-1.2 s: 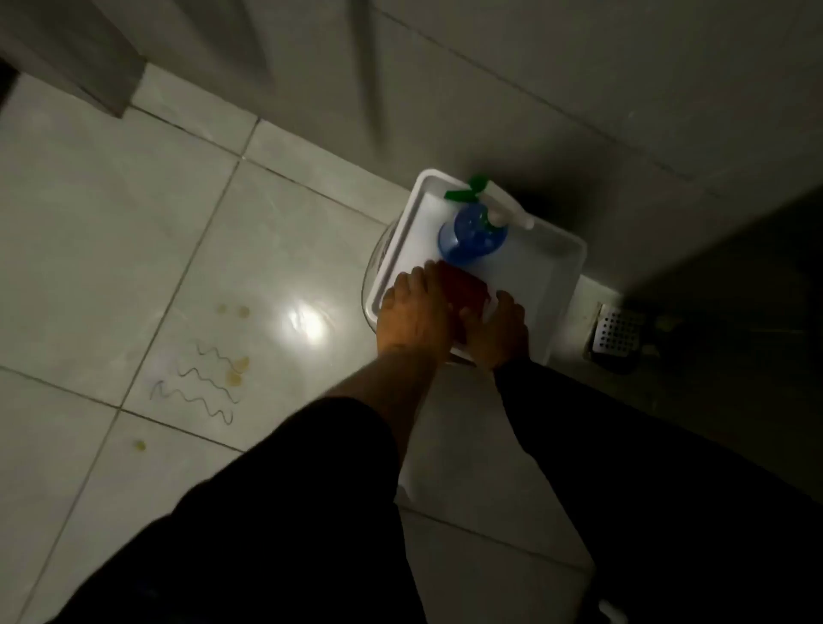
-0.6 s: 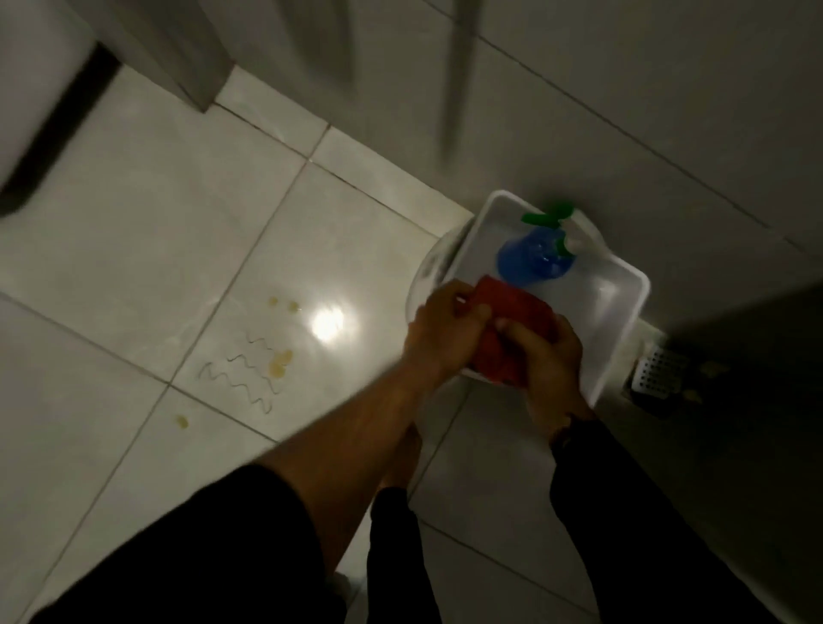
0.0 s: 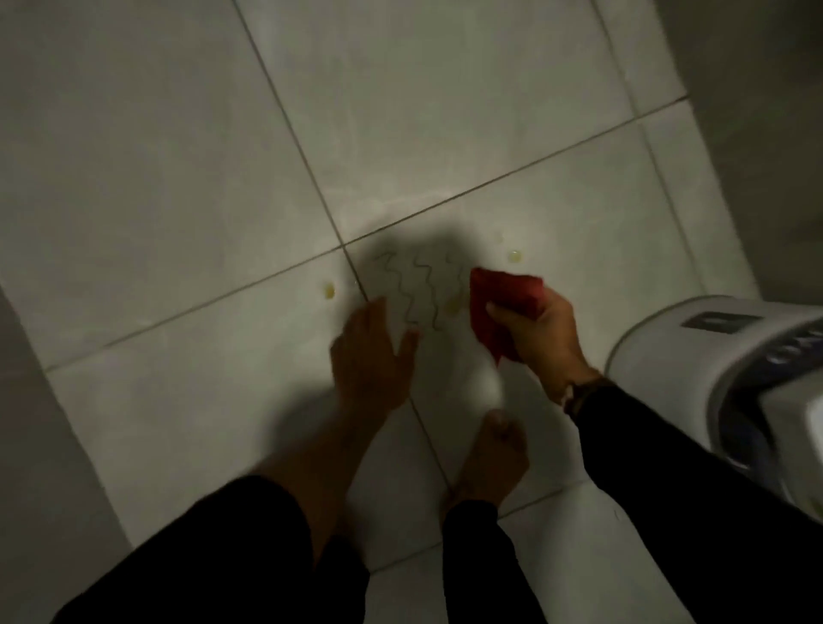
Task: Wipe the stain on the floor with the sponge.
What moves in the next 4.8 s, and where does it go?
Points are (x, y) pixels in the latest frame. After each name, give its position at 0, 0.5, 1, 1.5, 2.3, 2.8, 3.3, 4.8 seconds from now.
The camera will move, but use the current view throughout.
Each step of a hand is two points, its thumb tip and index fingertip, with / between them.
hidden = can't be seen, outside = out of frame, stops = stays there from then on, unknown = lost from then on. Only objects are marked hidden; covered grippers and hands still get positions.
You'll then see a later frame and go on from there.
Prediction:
red sponge: (505, 309) (432, 218) (356, 270) (351, 279) (518, 255) (474, 230) (419, 209) (398, 304)
left hand: (413, 325)/(379, 297) (349, 309)/(293, 285) (352, 313)/(294, 283) (342, 311)/(295, 283) (337, 310)/(298, 281) stops
right hand: (491, 315)/(493, 297) (429, 235)/(430, 191) (351, 290)/(341, 254) (353, 306)/(341, 280) (496, 263)/(522, 237) (464, 245)/(484, 211) (401, 232)/(413, 192) (392, 317)/(382, 283)

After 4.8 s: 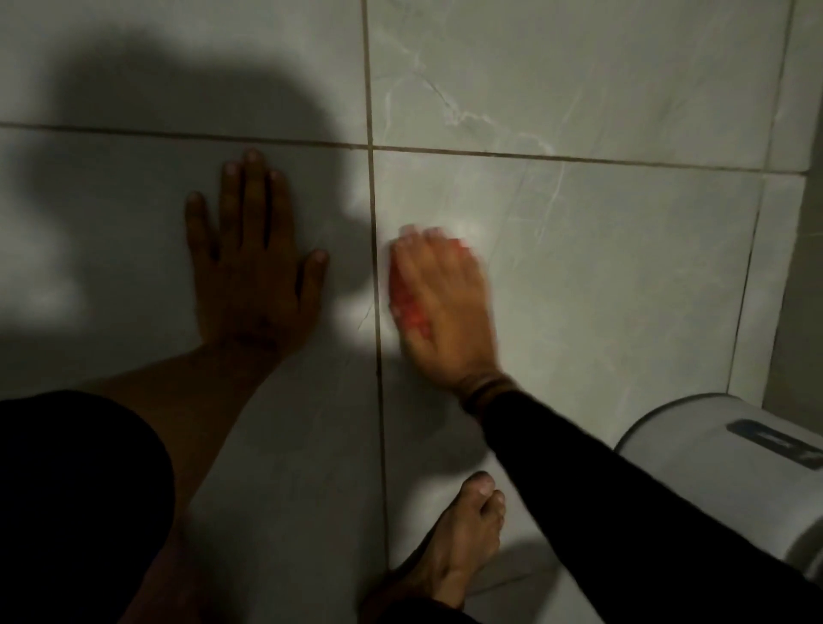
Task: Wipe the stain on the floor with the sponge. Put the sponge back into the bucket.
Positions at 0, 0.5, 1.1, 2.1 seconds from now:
red sponge: (422, 283) (387, 360) (381, 381) outside
left hand: (312, 248)/(261, 169) (313, 249)/(261, 170) (313, 257)/(266, 180) outside
right hand: (402, 300)/(408, 240) (391, 372)/(394, 320) (359, 387)/(393, 337) outside

